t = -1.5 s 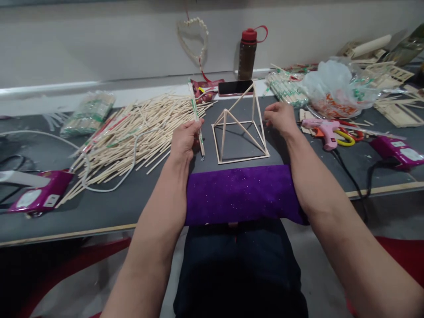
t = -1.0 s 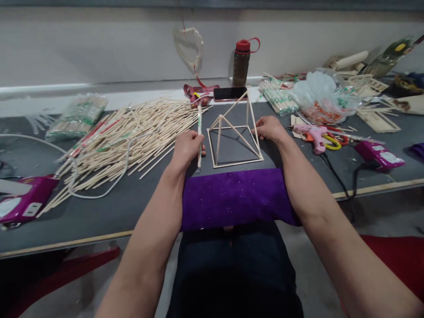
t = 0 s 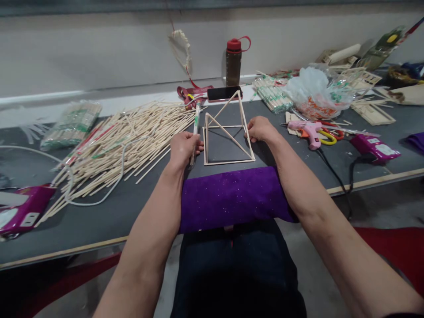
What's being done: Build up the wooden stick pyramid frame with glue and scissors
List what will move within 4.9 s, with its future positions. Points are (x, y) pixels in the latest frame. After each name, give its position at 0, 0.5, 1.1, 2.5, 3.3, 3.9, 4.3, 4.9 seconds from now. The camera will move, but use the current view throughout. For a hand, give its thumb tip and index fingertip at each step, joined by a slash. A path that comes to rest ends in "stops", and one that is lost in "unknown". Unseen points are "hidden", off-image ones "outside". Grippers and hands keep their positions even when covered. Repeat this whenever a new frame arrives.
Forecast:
wooden chopstick: (196, 134) (167, 112) (208, 125) (145, 11) (61, 114) (180, 168) (186, 169) hidden
wooden chopstick: (195, 134) (166, 112) (207, 125) (141, 14) (62, 115) (176, 169) (182, 169) hidden
clear and green plastic chopstick wrapper: (197, 122) (162, 98) (208, 105) (171, 83) (179, 137) (268, 96) (220, 93) (217, 155)
left hand: (201, 139)/(200, 140) (176, 116)/(179, 122) (218, 135)/(221, 141) unknown
right hand: (248, 138)/(246, 135) (263, 97)/(261, 101) (187, 59)/(203, 82) (141, 78)/(177, 104) (190, 143)/(215, 156) (275, 62)/(262, 87) (220, 100)/(214, 111) (208, 169)/(203, 162)

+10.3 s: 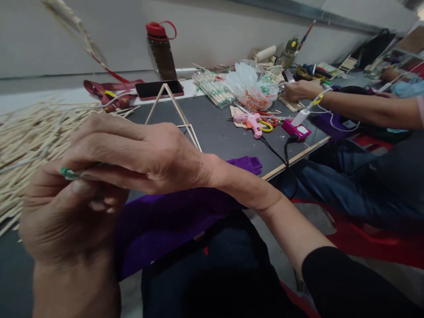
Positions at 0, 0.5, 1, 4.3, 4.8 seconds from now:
wooden chopstick: hidden hidden hidden (122, 186) (92, 188)
wooden chopstick: hidden hidden hidden (118, 186) (86, 187)
left hand: (106, 183)/(86, 175) (109, 176)/(88, 183) (94, 167)/(81, 175) (111, 203)/(112, 206) (70, 209)/(71, 215)
right hand: (88, 170)/(62, 167) (87, 169)/(74, 166) (91, 170)/(73, 164) unknown

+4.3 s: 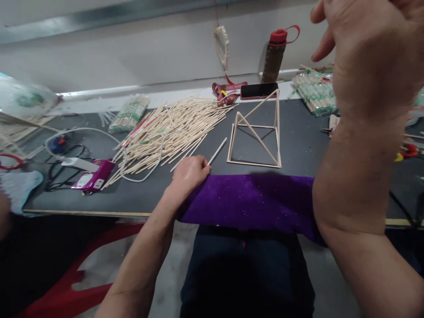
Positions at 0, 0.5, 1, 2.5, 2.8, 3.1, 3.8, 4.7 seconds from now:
wooden chopstick: (213, 157) (198, 152) (198, 153) (281, 55) (290, 50) (299, 37) (279, 78) (261, 114)
wooden chopstick: (212, 156) (196, 150) (196, 152) (204, 145) (204, 152) stops
left hand: (206, 166)/(205, 168) (188, 160)/(186, 163) (184, 161)/(184, 163) (211, 154)/(209, 147) (209, 154)/(205, 146) (233, 146)/(228, 139) (224, 141)/(221, 142) (227, 117)/(224, 101)

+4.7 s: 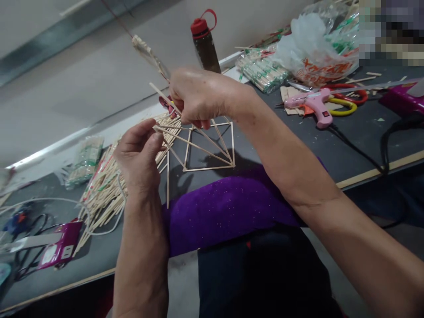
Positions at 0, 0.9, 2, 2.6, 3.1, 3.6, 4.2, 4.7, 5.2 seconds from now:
wooden chopstick: (191, 123) (189, 136) (198, 137) (197, 142) stops
right hand: (194, 120)/(192, 125) (187, 130)/(189, 135) (193, 138)/(194, 138) (193, 138)/(192, 142) (193, 141)/(190, 145) (193, 139)/(190, 146) (194, 140)/(189, 146) stops

